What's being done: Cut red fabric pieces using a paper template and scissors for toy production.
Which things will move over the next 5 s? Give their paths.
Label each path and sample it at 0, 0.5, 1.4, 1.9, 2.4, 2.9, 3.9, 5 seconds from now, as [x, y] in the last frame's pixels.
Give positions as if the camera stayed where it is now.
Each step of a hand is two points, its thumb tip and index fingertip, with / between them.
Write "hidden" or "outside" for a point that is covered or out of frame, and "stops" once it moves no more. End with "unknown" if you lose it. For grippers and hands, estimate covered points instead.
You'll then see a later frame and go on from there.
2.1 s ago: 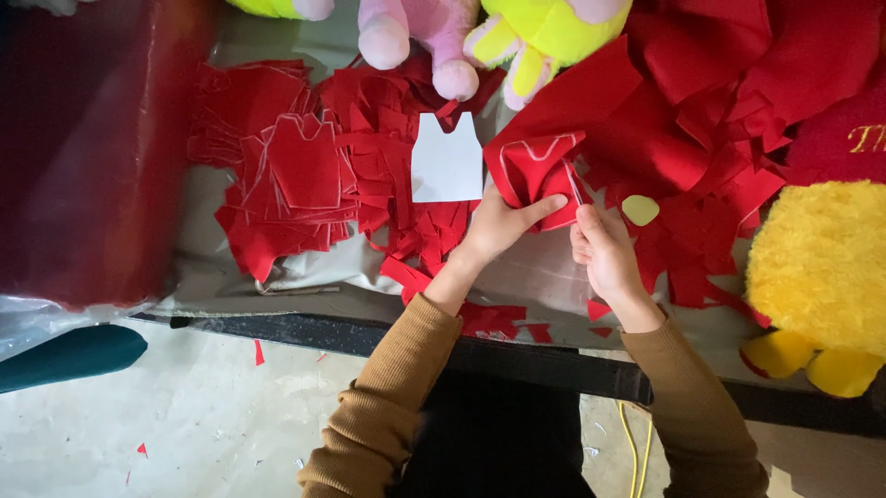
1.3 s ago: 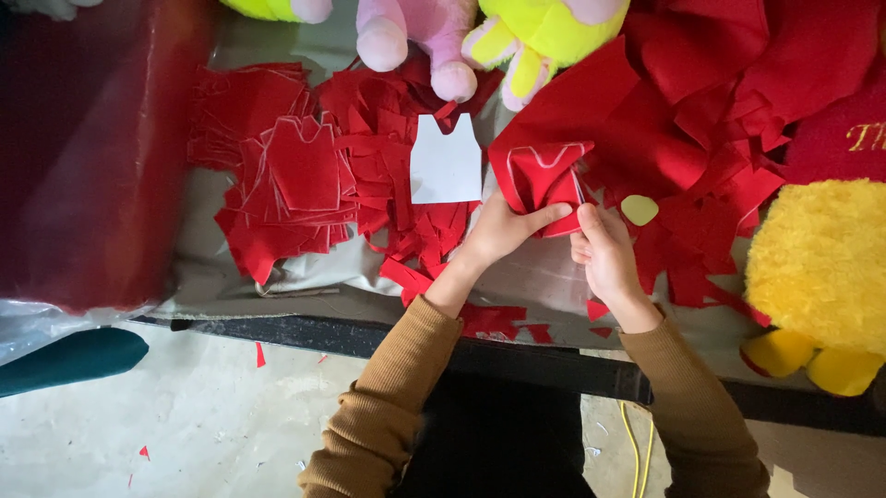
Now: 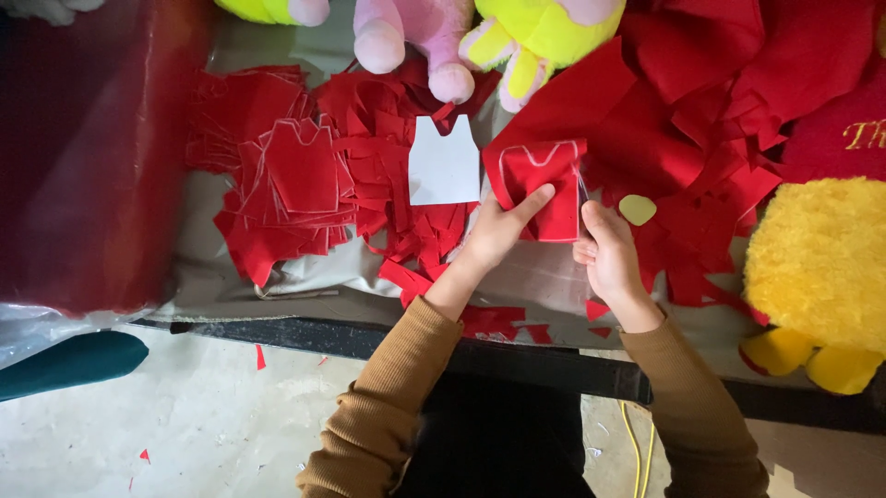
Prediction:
red fabric piece with chalk vest outline: [541, 188] [551, 198] [553, 198] [545, 195] [549, 198] [549, 196] [552, 202] [557, 206]
left hand: [561, 187]/[544, 179] [580, 201]/[559, 186] [580, 204]/[560, 192] [561, 198]/[545, 190] [563, 202]/[550, 191] [559, 200]/[546, 190] [564, 209]/[552, 193] [582, 220]/[559, 190]

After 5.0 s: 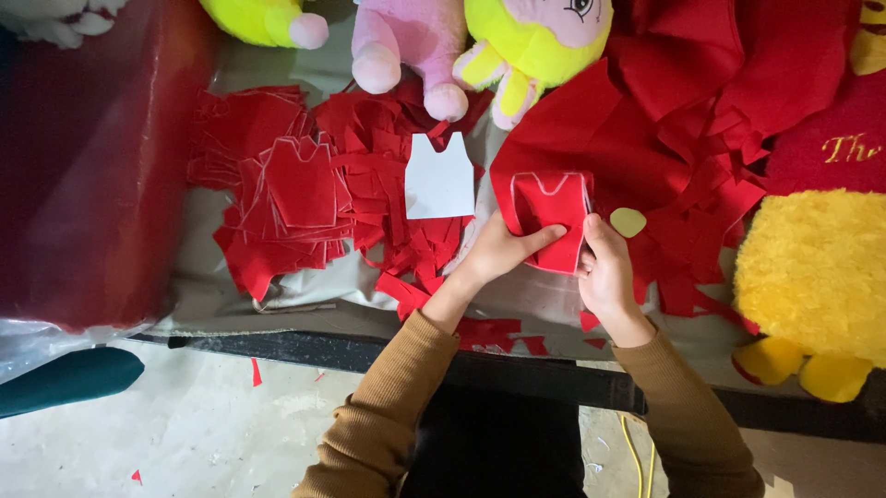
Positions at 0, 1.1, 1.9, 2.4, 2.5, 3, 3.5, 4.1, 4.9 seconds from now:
small black-handled scissors: [587, 210] [599, 205] [581, 219] [577, 225] [577, 225] [574, 227] [576, 226] [579, 235] [580, 237]
red fabric piece with chalk vest outline: [550, 219] [558, 230] [541, 223] [536, 232] [536, 234] [535, 234] [536, 235] [539, 249] [542, 253]
long red fabric strip: [558, 125] [563, 131] [557, 137] [560, 145] [560, 145] [559, 146] [560, 146] [563, 154] [566, 154]
left hand: [574, 232]/[552, 204] [583, 250]/[565, 213] [560, 223]/[540, 220] [560, 234]/[545, 223] [559, 235]/[544, 221] [560, 238]/[546, 222] [557, 238]/[543, 223] [550, 232]/[545, 214] [555, 245]/[549, 220]
right hand: [591, 215]/[581, 240] [598, 197]/[582, 226] [586, 219]/[593, 254] [586, 230]/[593, 260] [585, 230]/[590, 258] [584, 230]/[590, 259] [586, 230]/[600, 260] [590, 238]/[606, 268] [590, 237]/[602, 268]

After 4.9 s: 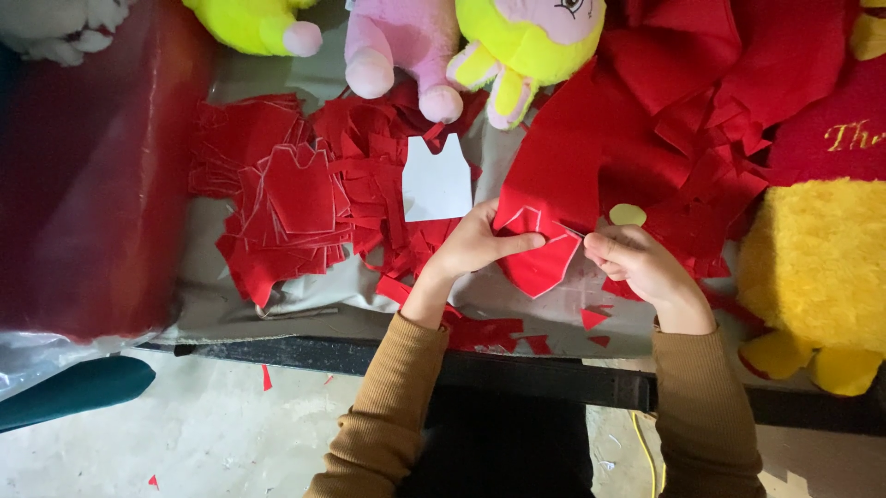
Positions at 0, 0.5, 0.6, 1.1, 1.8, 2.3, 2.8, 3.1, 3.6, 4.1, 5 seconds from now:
small black-handled scissors: [577, 235] [571, 239] [571, 238] [568, 234] [565, 237] [569, 236] [571, 229] [566, 234] [562, 232] [555, 231] [550, 231]
red fabric piece with chalk vest outline: [537, 253] [538, 261] [539, 261] [541, 260] [545, 270] [530, 258] [522, 259] [526, 267] [524, 272] [516, 272] [516, 276]
left hand: [550, 244]/[543, 220] [551, 252]/[548, 226] [552, 252]/[547, 227] [556, 252]/[547, 229] [555, 260]/[554, 233] [537, 223]/[534, 183] [538, 223]/[536, 184] [541, 221]/[540, 179] [548, 232]/[547, 188] [557, 233]/[554, 182] [553, 246]/[554, 192]
right hand: [587, 235]/[601, 266] [579, 240]/[595, 267] [579, 238]/[595, 265] [578, 236]/[595, 260] [572, 241]/[601, 265] [581, 236]/[586, 274] [592, 235]/[583, 274] [588, 235]/[583, 275] [576, 235]/[571, 270] [566, 230]/[565, 261] [558, 232]/[573, 262]

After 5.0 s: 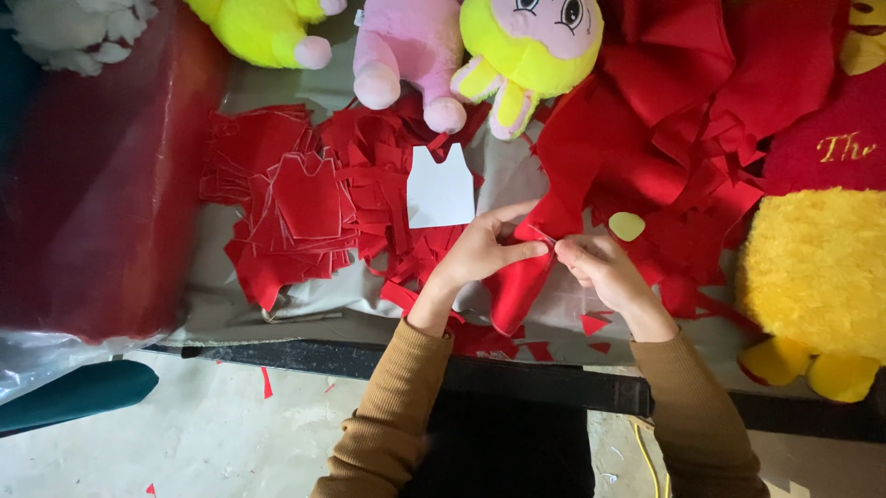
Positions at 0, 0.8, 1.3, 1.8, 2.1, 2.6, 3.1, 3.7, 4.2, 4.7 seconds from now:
small black-handled scissors: [550, 239] [545, 243] [545, 242] [546, 242] [559, 225] [601, 196] [599, 199] [591, 222] [586, 213] [540, 249]
red fabric piece with chalk vest outline: [516, 282] [516, 288] [513, 286] [514, 284] [515, 272] [514, 246] [518, 240] [544, 244] [468, 171] [490, 168]
long red fabric strip: [569, 156] [580, 161] [577, 160] [580, 159] [582, 144] stops
left hand: [553, 253]/[553, 201] [551, 263]/[557, 212] [552, 262]/[557, 206] [551, 265]/[557, 206] [542, 249]/[545, 208] [513, 210]/[517, 181] [507, 213]/[518, 187] [536, 234]/[532, 238] [497, 188]/[488, 178] [525, 213]/[517, 193]
right hand: [557, 240]/[572, 270] [554, 243]/[568, 274] [556, 245]/[571, 276] [558, 244]/[572, 275] [575, 236]/[576, 267] [592, 221]/[576, 203] [598, 216]/[587, 222] [579, 233]/[584, 229] [592, 223]/[570, 216] [542, 259]/[529, 250]

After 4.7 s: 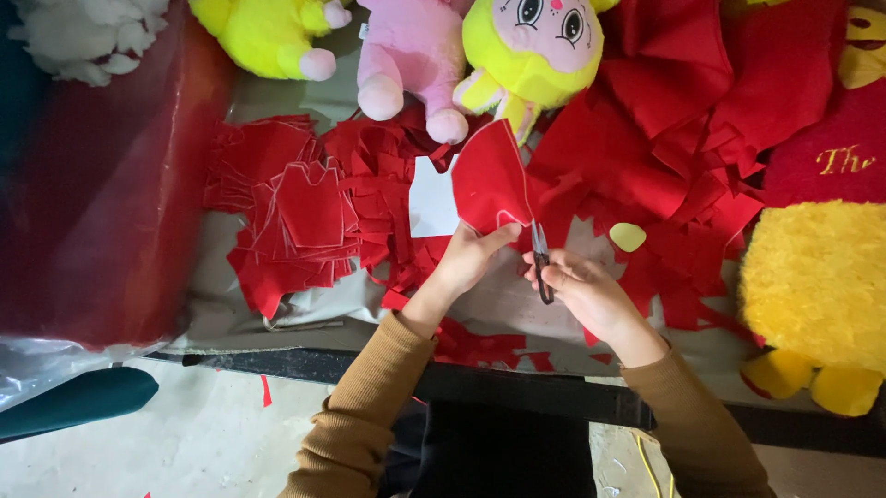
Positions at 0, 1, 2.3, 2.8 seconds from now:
small black-handled scissors: [541, 260] [552, 255] [555, 258] [560, 256]
red fabric piece with chalk vest outline: [491, 180] [505, 189] [509, 195] [517, 199]
left hand: [526, 225]/[519, 204] [533, 241]/[531, 208] [532, 251]/[533, 221] [535, 255]/[537, 230]
right hand: [543, 270]/[530, 261] [553, 264]/[547, 253] [551, 260]/[552, 260] [554, 255]/[555, 252]

